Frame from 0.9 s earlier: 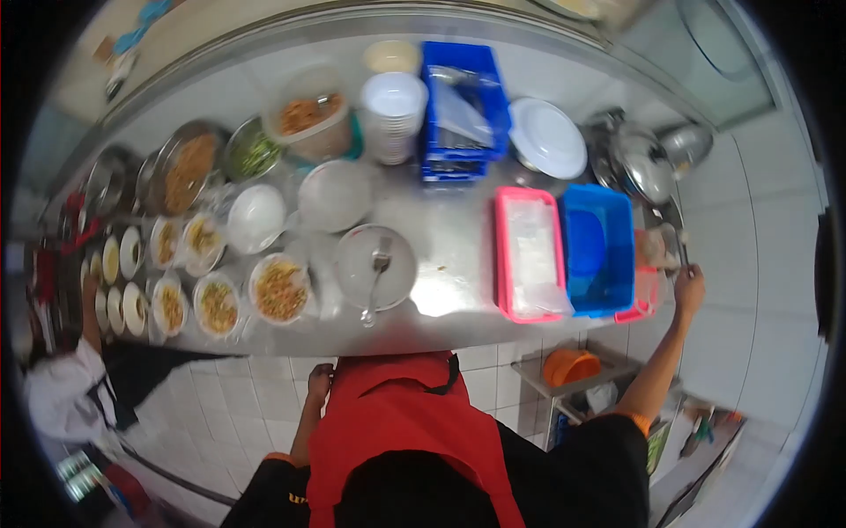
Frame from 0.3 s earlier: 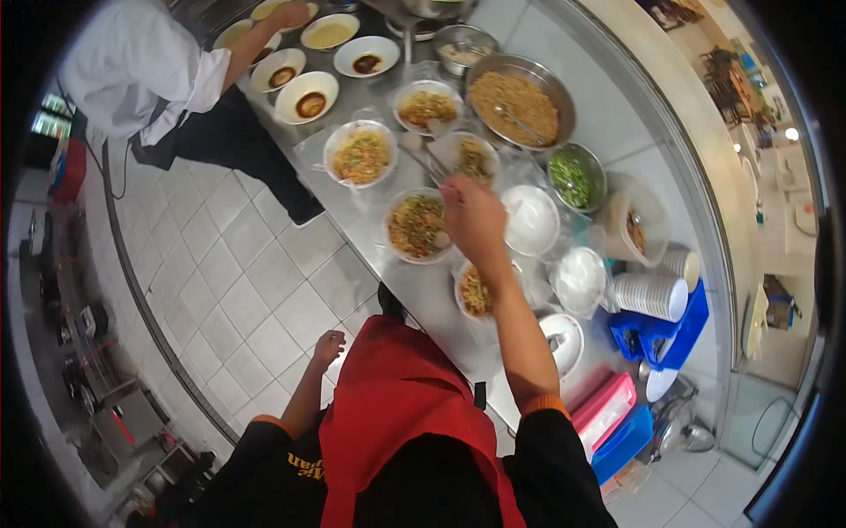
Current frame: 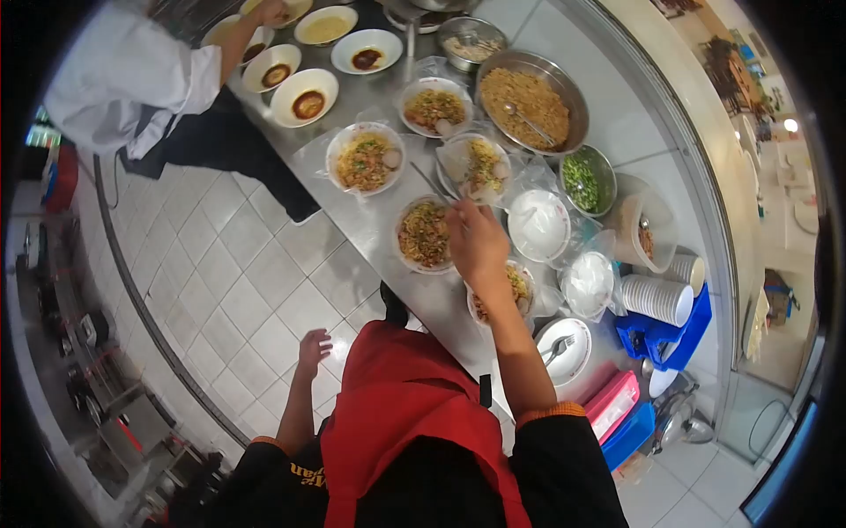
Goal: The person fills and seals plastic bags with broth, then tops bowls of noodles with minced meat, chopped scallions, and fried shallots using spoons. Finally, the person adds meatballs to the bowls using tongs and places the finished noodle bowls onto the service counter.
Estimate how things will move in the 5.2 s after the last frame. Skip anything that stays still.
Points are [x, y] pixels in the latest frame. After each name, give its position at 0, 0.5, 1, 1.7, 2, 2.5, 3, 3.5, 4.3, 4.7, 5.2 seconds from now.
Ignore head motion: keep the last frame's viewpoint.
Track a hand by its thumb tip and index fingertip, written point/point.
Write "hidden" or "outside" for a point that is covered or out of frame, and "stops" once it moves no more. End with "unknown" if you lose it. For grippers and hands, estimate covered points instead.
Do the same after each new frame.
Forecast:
metal tongs: [434, 183] [622, 435] [618, 441] hidden hidden hidden hidden hidden hidden hidden hidden
plastic-lined bowl of noodles: [365, 160] [365, 160] [365, 160] [365, 160] [369, 161] [376, 150] [666, 99] [729, 142] hidden hidden hidden
plastic-lined bowl of noodles: [508, 293] [508, 293] [508, 293] [508, 293] [501, 294] [501, 305] [711, 268] [750, 218] [760, 228] stops
meatball: [393, 158] hidden hidden hidden [411, 162] [437, 155] [707, 137] hidden hidden hidden hidden
left hand: [318, 330]/[325, 330] [331, 228]/[336, 226] [336, 225]/[341, 221] [334, 183]/[343, 181] [338, 177]/[345, 176] [338, 166]/[343, 156] [636, 77]/[635, 80] [724, 130]/[716, 135] [748, 168]/[740, 171] [472, 121]/[473, 126] [448, 170]/[449, 166]
right hand: [459, 216]/[462, 214] [601, 446]/[608, 442] [612, 446]/[613, 445] [471, 374]/[469, 366] [463, 336]/[472, 323] [484, 338]/[510, 325] [704, 309]/[704, 289] [750, 238]/[747, 229] [715, 274]/[709, 259] [495, 290]/[500, 278] [445, 268]/[456, 249]

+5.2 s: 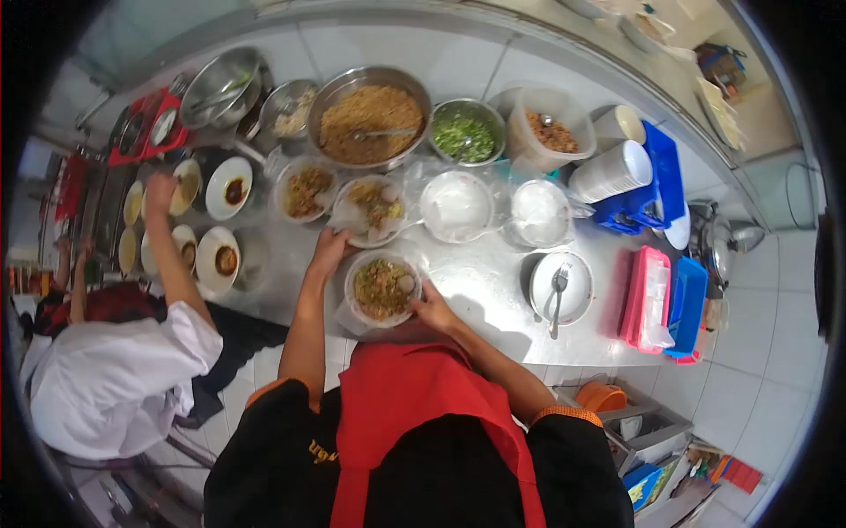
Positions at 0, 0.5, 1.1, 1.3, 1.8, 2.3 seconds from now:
plastic-lined bowl of noodles: [382, 288] [592, 208] [660, 66] [655, 63] [653, 61] [657, 56]
plastic-lined bowl of noodles: [370, 211] [380, 193] [602, 23] [604, 29] [605, 20] [608, 16]
left hand: [350, 230]/[351, 223] [341, 222]/[344, 208] [568, 15]/[567, 25] [572, 19]/[569, 29] [573, 13]/[570, 23] [562, 3]/[543, 5]
right hand: [409, 303]/[408, 280] [618, 246]/[608, 212] [682, 92]/[678, 90] [679, 89]/[676, 89] [676, 85]/[671, 82] [699, 88]/[683, 94]

